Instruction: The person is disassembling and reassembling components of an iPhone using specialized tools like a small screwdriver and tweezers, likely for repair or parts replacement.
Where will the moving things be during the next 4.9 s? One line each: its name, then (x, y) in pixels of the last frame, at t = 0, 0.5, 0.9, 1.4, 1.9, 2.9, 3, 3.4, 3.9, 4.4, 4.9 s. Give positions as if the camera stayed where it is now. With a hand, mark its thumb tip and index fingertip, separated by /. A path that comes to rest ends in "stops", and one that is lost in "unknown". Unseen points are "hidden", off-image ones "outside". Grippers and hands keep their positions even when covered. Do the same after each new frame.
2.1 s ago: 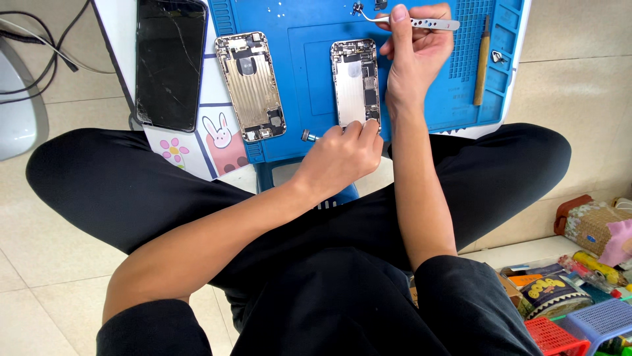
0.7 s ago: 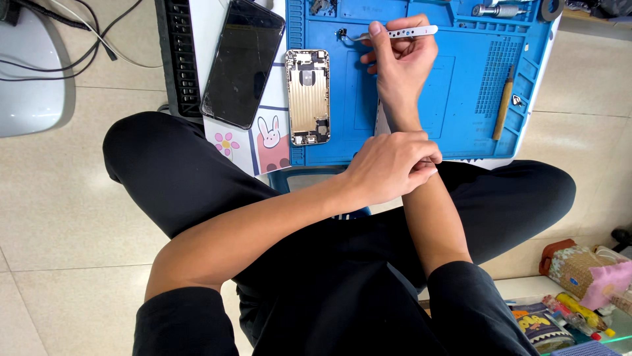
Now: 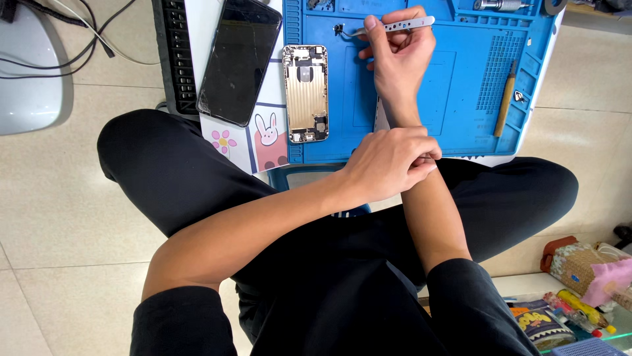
curved metal tweezers: (392, 27) (392, 28) (393, 27) (399, 30) (397, 43) (464, 91) (468, 89) (464, 90) (465, 90) (460, 92) (438, 87)
small precision screwdriver: hidden hidden hidden hidden hidden (347, 150) (342, 144) (317, 118) (316, 114) stops
left hand: (431, 161)/(429, 162) (429, 163)/(426, 165) (429, 164)/(426, 165) (429, 164)/(427, 165) (425, 168)/(424, 167) (418, 162)/(408, 153) (411, 151)/(403, 143) (393, 108)/(390, 68) (387, 111)/(388, 73) (386, 114)/(387, 67) (383, 114)/(384, 74)
right hand: (372, 19)/(386, 24) (371, 20)/(384, 25) (372, 20)/(385, 26) (379, 20)/(392, 26) (378, 33)/(381, 34) (458, 77)/(450, 86) (456, 75)/(446, 95) (452, 75)/(448, 82) (453, 75)/(450, 83) (448, 79)/(441, 83) (428, 77)/(421, 82)

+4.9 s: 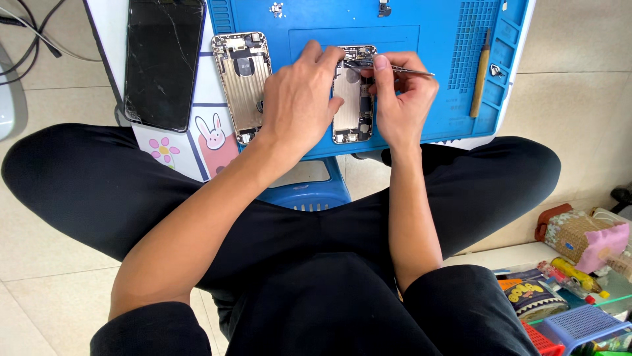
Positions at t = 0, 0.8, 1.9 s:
curved metal tweezers: (393, 68) (393, 69) (405, 73)
left hand: (341, 101)/(335, 57) (340, 102)/(334, 55) (329, 97)/(339, 61)
right hand: (380, 58)/(375, 64) (380, 58)/(373, 67) (402, 53)/(387, 63)

